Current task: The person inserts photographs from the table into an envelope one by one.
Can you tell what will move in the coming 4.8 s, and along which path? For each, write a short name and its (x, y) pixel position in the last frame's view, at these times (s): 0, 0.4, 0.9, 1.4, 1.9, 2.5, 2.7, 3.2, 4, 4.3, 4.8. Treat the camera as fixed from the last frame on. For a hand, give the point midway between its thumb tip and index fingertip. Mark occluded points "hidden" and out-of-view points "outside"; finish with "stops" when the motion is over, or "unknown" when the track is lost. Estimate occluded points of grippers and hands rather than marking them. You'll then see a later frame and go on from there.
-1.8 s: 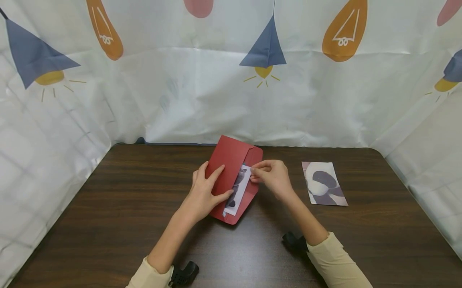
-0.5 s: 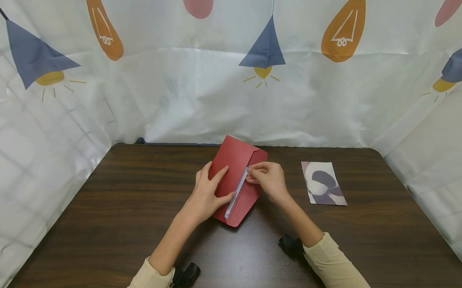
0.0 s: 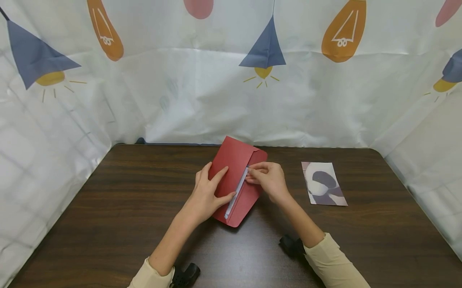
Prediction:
right hand: (242, 170) (245, 167) (255, 159) (264, 153) (275, 149) (288, 147) (292, 146) (300, 147) (312, 149) (316, 150) (320, 153)

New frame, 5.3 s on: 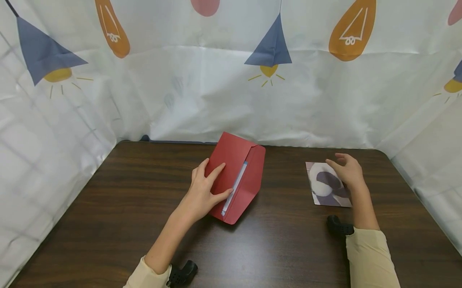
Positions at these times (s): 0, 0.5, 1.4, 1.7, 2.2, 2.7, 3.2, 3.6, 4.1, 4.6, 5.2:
plush panda photograph: (328, 184) (328, 184) (327, 184) (327, 185) (326, 185) (325, 184) (321, 183) (319, 184) (315, 183) (310, 181) (304, 178)
right hand: (328, 157) (331, 163) (332, 167) (333, 167) (334, 165) (335, 162) (336, 161) (333, 162) (330, 161) (327, 158) (324, 155)

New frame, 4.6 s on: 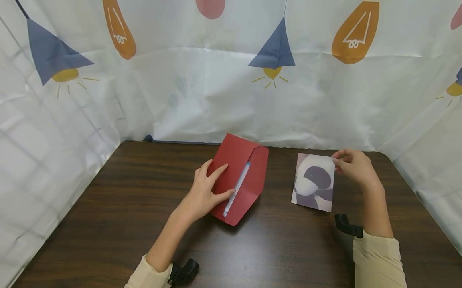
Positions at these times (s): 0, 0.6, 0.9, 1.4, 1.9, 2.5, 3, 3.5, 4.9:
white photograph with dark pattern: (238, 189) (236, 191) (236, 192) (236, 194) (237, 195) (239, 195) (241, 195) hidden (237, 209)
plush panda photograph: (314, 182) (308, 178) (303, 179) (297, 181) (291, 183) (287, 186) (281, 189) (278, 191) (264, 192)
right hand: (329, 160) (326, 157) (322, 158) (314, 159) (306, 160) (299, 161) (293, 164) (289, 165) (277, 168)

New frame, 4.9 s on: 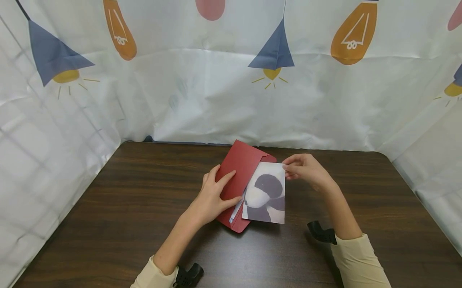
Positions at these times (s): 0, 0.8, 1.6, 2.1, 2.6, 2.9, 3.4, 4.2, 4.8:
red envelope: (239, 179) (240, 179) (241, 180) (241, 181) (241, 181) (242, 182) (244, 184) (247, 186) (246, 190)
plush panda photograph: (264, 192) (258, 190) (256, 191) (253, 192) (250, 192) (249, 193) (249, 194) stops
right hand: (277, 168) (273, 168) (269, 171) (266, 172) (262, 172) (259, 173) stops

